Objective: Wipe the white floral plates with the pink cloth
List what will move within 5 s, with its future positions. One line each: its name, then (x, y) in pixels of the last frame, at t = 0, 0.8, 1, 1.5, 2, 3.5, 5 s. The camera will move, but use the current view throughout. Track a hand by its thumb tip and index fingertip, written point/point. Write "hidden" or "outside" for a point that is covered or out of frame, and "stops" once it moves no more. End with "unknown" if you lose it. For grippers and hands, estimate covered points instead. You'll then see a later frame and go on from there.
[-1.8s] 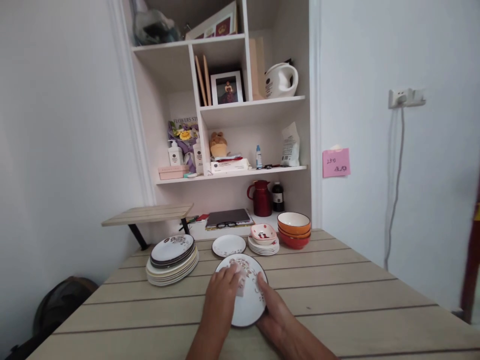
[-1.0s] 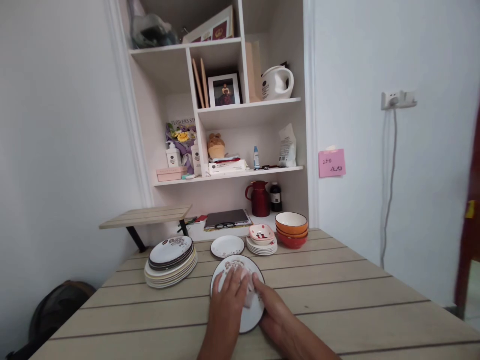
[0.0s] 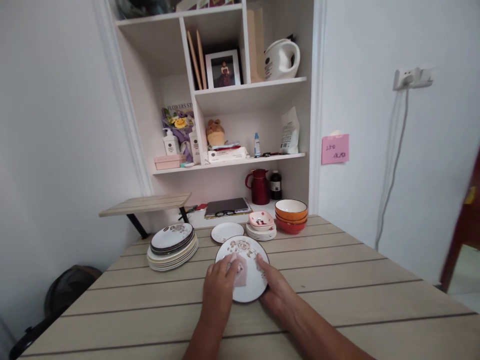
white floral plate with dark rim: (242, 269) (238, 277) (248, 264) (254, 263) (248, 267) stops
pink cloth: (239, 271) (233, 266) (241, 256) (244, 259) (237, 264) stops
right hand: (254, 255)/(245, 257) (250, 257)/(239, 262) (260, 252)/(249, 254) (264, 251)/(255, 252) (256, 253)/(247, 257) stops

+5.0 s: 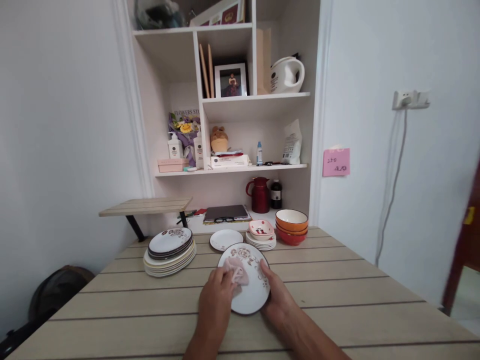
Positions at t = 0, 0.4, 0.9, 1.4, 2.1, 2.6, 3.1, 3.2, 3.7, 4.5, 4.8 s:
white floral plate with dark rim: (244, 278) (238, 285) (249, 273) (237, 287) (235, 290) (244, 277) (233, 292) (237, 286) (234, 291) (242, 278) (234, 293)
pink cloth: (235, 273) (247, 278) (245, 281) (229, 267) (241, 271) (252, 282) (233, 268) (232, 266) (250, 285) (256, 283) (231, 269)
left hand: (229, 285)/(235, 276) (239, 291)/(246, 278) (237, 293)/(243, 281) (223, 280)/(227, 268) (233, 284)/(239, 273) (245, 293)/(251, 282) (229, 278)/(231, 267) (228, 278)/(231, 268) (246, 289)/(251, 280) (251, 295)/(255, 284) (228, 276)/(229, 266)
right hand: (257, 260)/(243, 265) (252, 264)/(238, 271) (262, 256)/(247, 262) (252, 264)/(237, 270) (249, 266)/(237, 274) (258, 258)/(243, 267) (248, 266)/(233, 272) (252, 263)/(237, 268) (249, 265)/(236, 274) (255, 261)/(244, 268) (246, 268)/(234, 275)

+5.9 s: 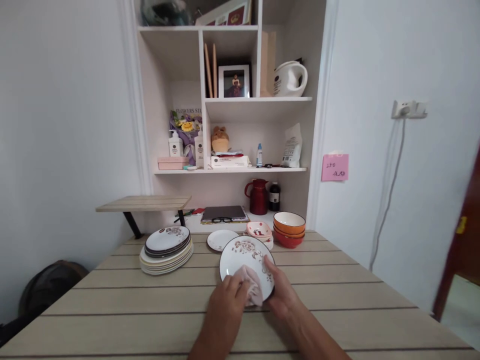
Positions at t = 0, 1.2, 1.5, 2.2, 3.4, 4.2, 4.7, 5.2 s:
white floral plate with dark rim: (247, 270) (232, 289) (246, 270) (245, 272) (231, 286) (234, 284) (246, 273) (234, 284)
pink cloth: (249, 285) (231, 268) (246, 280) (242, 278) (244, 279) (242, 277) (250, 285) (234, 269)
left hand: (242, 294)/(248, 283) (227, 277)/(229, 265) (239, 290)/(244, 280) (235, 289)/(239, 278) (238, 290)/(243, 277) (234, 285)/(239, 274) (242, 296)/(248, 283) (229, 280)/(231, 269)
right hand: (261, 256)/(248, 263) (250, 263)/(233, 268) (263, 254)/(246, 258) (260, 258)/(244, 262) (249, 263)/(233, 270) (250, 263)/(235, 268) (262, 256)/(246, 262) (252, 262)/(234, 265)

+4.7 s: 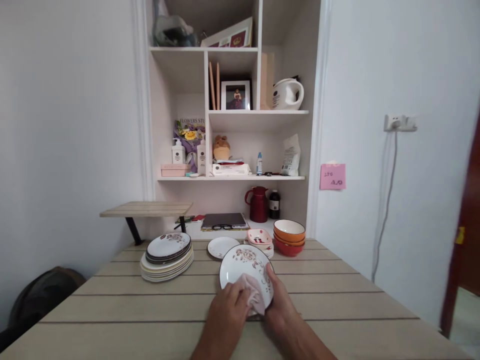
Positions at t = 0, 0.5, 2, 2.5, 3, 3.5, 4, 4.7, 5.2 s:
white floral plate with dark rim: (247, 280) (235, 292) (233, 295) (239, 286) (246, 280) (235, 291) (250, 274) (241, 284) (238, 288)
pink cloth: (251, 293) (235, 277) (231, 274) (252, 289) (238, 281) (251, 288) (241, 284) (230, 273) (244, 279)
left hand: (243, 304)/(250, 290) (230, 287)/(232, 276) (226, 283)/(229, 271) (244, 301)/(250, 287) (231, 293)/(237, 279) (243, 300)/(251, 284) (235, 295)/(241, 281) (225, 284)/(228, 273) (236, 292)/(240, 277)
right hand: (263, 264)/(247, 270) (253, 269)/(235, 272) (251, 269)/(233, 275) (259, 264)/(238, 270) (264, 261)/(245, 263) (256, 268)/(236, 273) (269, 258)/(252, 258) (259, 263)/(240, 266) (257, 265)/(237, 270)

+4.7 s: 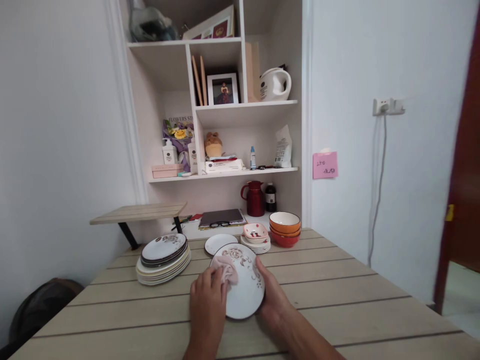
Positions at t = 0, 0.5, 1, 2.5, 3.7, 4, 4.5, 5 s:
white floral plate with dark rim: (237, 281) (234, 285) (244, 273) (243, 275) (234, 284) (244, 273) (232, 287) (233, 286)
pink cloth: (226, 271) (239, 276) (241, 280) (239, 280) (237, 274) (240, 282) (227, 268) (248, 285)
left hand: (221, 282)/(224, 270) (232, 289)/(236, 274) (235, 293)/(240, 279) (232, 293)/(238, 278) (230, 289)/(235, 273) (232, 294)/(240, 281) (223, 282)/(225, 269) (238, 296)/(245, 281)
right hand: (254, 259)/(236, 263) (251, 260)/(233, 267) (261, 254)/(243, 257) (261, 254)/(242, 258) (253, 259)/(234, 265) (262, 252)/(242, 256) (249, 261)/(232, 265) (253, 260)/(234, 267)

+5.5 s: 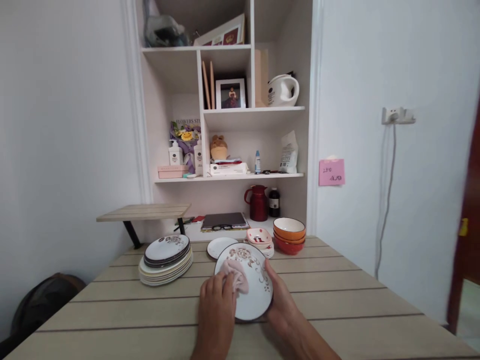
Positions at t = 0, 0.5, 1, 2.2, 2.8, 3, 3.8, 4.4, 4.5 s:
white floral plate with dark rim: (244, 282) (236, 292) (247, 279) (232, 299) (242, 283) (236, 289) (248, 275) (237, 291) (232, 296)
pink cloth: (235, 276) (232, 274) (242, 285) (241, 282) (242, 283) (243, 283) (249, 287) (247, 289) (244, 285)
left hand: (229, 290)/(234, 276) (227, 288)/(231, 273) (235, 296)/(242, 282) (232, 290)/(238, 272) (234, 295)/(246, 279) (235, 295)/(247, 278) (253, 303)/(258, 288) (245, 303)/(253, 288) (241, 296)/(248, 282)
right hand: (263, 261)/(243, 264) (254, 267)/(236, 272) (264, 262)/(246, 267) (250, 269)/(231, 275) (261, 261)/(242, 265) (256, 265)/(238, 269) (268, 258)/(248, 260) (256, 266)/(238, 274) (253, 269)/(234, 275)

